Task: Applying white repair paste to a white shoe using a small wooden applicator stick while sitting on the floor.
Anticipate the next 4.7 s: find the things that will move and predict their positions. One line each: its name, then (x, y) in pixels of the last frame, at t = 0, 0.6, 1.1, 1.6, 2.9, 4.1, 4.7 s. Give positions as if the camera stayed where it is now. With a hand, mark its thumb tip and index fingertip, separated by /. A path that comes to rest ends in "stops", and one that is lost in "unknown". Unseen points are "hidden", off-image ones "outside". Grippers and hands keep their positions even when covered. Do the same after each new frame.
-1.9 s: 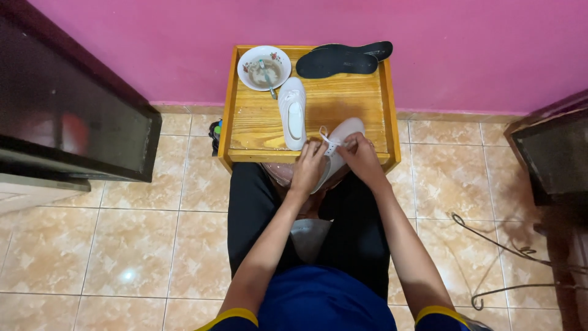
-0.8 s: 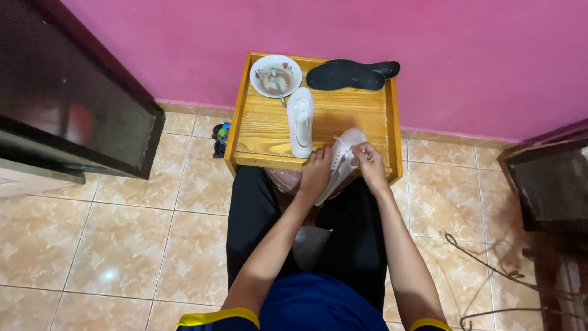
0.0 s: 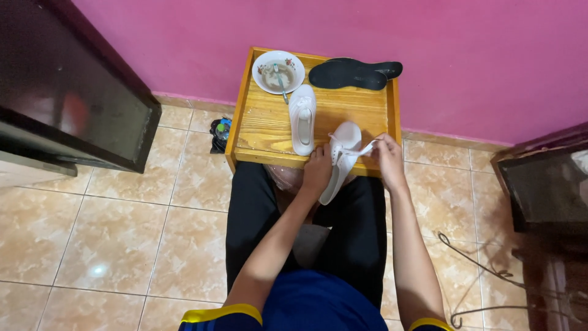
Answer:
white shoelace: (357, 151) (344, 158) (339, 150) (341, 150) (366, 122) (353, 142) (360, 138)
left hand: (325, 161)/(327, 147) (327, 165)/(325, 151) (333, 167)/(325, 152) (333, 165)/(332, 146) (332, 161)/(334, 144) (329, 162)/(335, 144) (341, 151)/(342, 144)
right hand: (374, 143)/(370, 146) (357, 164)/(361, 163) (345, 158)/(345, 147) (350, 148)/(350, 147) (396, 89)/(389, 90) (365, 126)/(363, 124) (340, 165)/(357, 141)

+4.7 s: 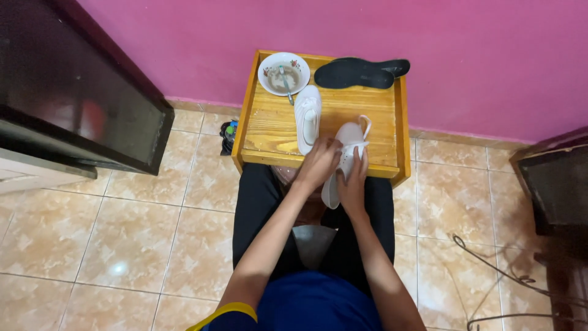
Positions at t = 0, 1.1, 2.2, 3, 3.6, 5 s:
white cleated shoe: (345, 161) (343, 160) (341, 162) (341, 162) (341, 165) (341, 174)
white shoelace: (359, 140) (358, 123) (353, 154) (358, 153) (362, 155) (362, 142)
left hand: (339, 153)/(341, 147) (346, 172)/(341, 140) (327, 147)/(325, 138) (343, 160)/(348, 149) (335, 166)/(345, 157) (323, 147)/(318, 138)
right hand: (339, 168)/(355, 143) (343, 172)/(350, 148) (356, 160)/(356, 159) (352, 160)/(351, 163) (358, 158)/(358, 157) (353, 183)/(357, 170)

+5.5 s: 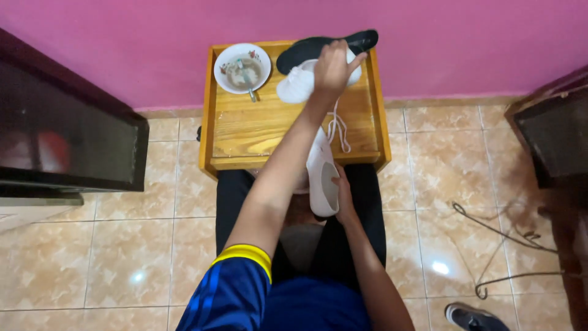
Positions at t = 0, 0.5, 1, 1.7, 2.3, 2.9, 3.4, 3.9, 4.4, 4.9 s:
white cleated shoe: (322, 173) (341, 163) (327, 171) (280, 158) (258, 159) (256, 155) (257, 156) (258, 154) stops
white shoe with tied lace: (315, 78) (331, 78) (327, 73) (319, 72) stops
white shoelace: (338, 127) (338, 127) (338, 127) (338, 127) (332, 109) (323, 101) stops
teal toothbrush: (248, 82) (248, 82) (248, 82) (248, 82) (248, 82) (248, 76) (261, 67) (255, 72) stops
left hand: (364, 55)/(346, 50) (314, 93)/(316, 61) (294, 84)/(298, 69) (270, 162)/(263, 141) (251, 159)/(239, 142) (255, 157)/(240, 144) (251, 160)/(239, 146) (260, 161)/(237, 143) (266, 160)/(241, 143) (251, 161)/(256, 150)
right hand: (335, 182)/(332, 162) (351, 169)/(328, 164) (341, 182)/(324, 178) (297, 169)/(297, 154) (332, 108)/(334, 107) (246, 86)/(248, 78) (262, 77)/(261, 71) (258, 77)/(257, 77) (259, 78)/(254, 74) (260, 82)/(259, 80)

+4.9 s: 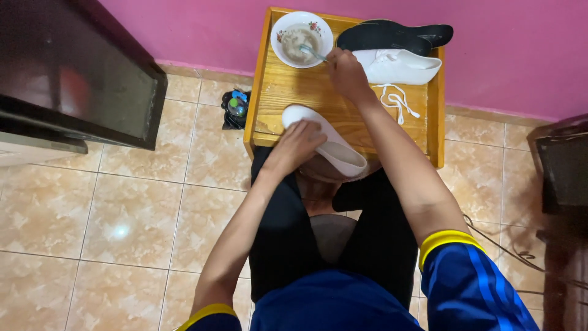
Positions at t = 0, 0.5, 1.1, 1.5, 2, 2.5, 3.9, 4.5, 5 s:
white cleated shoe: (324, 141) (323, 137) (333, 132) (335, 121) (342, 122) stops
teal toothbrush: (317, 54) (320, 56) (321, 58) (317, 55) (318, 51) (321, 51) (357, 97) (332, 139) (347, 140)
left hand: (309, 149)/(320, 139) (316, 151)/(319, 138) (305, 145)/(307, 114) (319, 137)/(310, 112) (316, 143)/(311, 121) (315, 135)/(308, 116) (311, 132)/(304, 115) (307, 132)/(305, 116) (304, 132)/(301, 117)
right hand: (331, 63)/(330, 60) (332, 64)/(331, 60) (331, 63)/(328, 63) (331, 65)/(327, 58) (331, 61)/(327, 52) (331, 67)/(328, 57) (368, 123)/(363, 109) (343, 169)/(340, 151) (353, 172)/(352, 156)

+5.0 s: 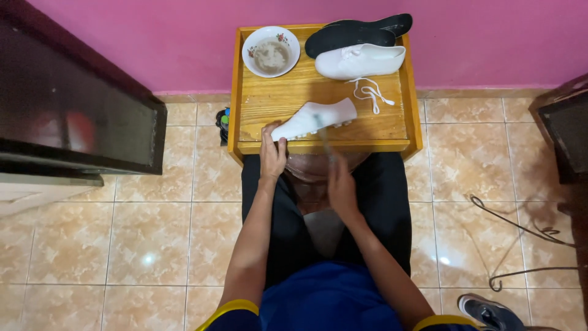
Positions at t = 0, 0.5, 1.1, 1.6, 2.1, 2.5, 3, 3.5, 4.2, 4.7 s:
teal toothbrush: (324, 137) (338, 143) (302, 147) (319, 141) (293, 152) (295, 151) (319, 141) (350, 127) (303, 146) (337, 132)
right hand: (332, 166)/(330, 152) (342, 171)/(342, 155) (316, 172)/(313, 158) (325, 172)/(325, 155) (305, 182)/(300, 164) (308, 180)/(304, 164) (326, 172)/(326, 154) (351, 156)/(353, 139) (315, 174)/(312, 154) (339, 160)/(340, 146)

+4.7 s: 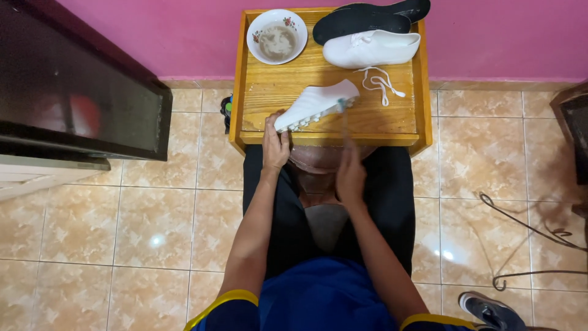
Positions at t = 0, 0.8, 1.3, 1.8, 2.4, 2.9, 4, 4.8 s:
teal toothbrush: (345, 123) (322, 127) (297, 135) (303, 133) (322, 128) (350, 118) (366, 117) (356, 119)
right hand: (346, 152)/(347, 138) (327, 162)/(328, 143) (302, 170)/(302, 149) (312, 163)/(308, 142) (327, 160)/(326, 143) (350, 148)/(353, 133) (360, 149)/(363, 132) (354, 153)/(359, 131)

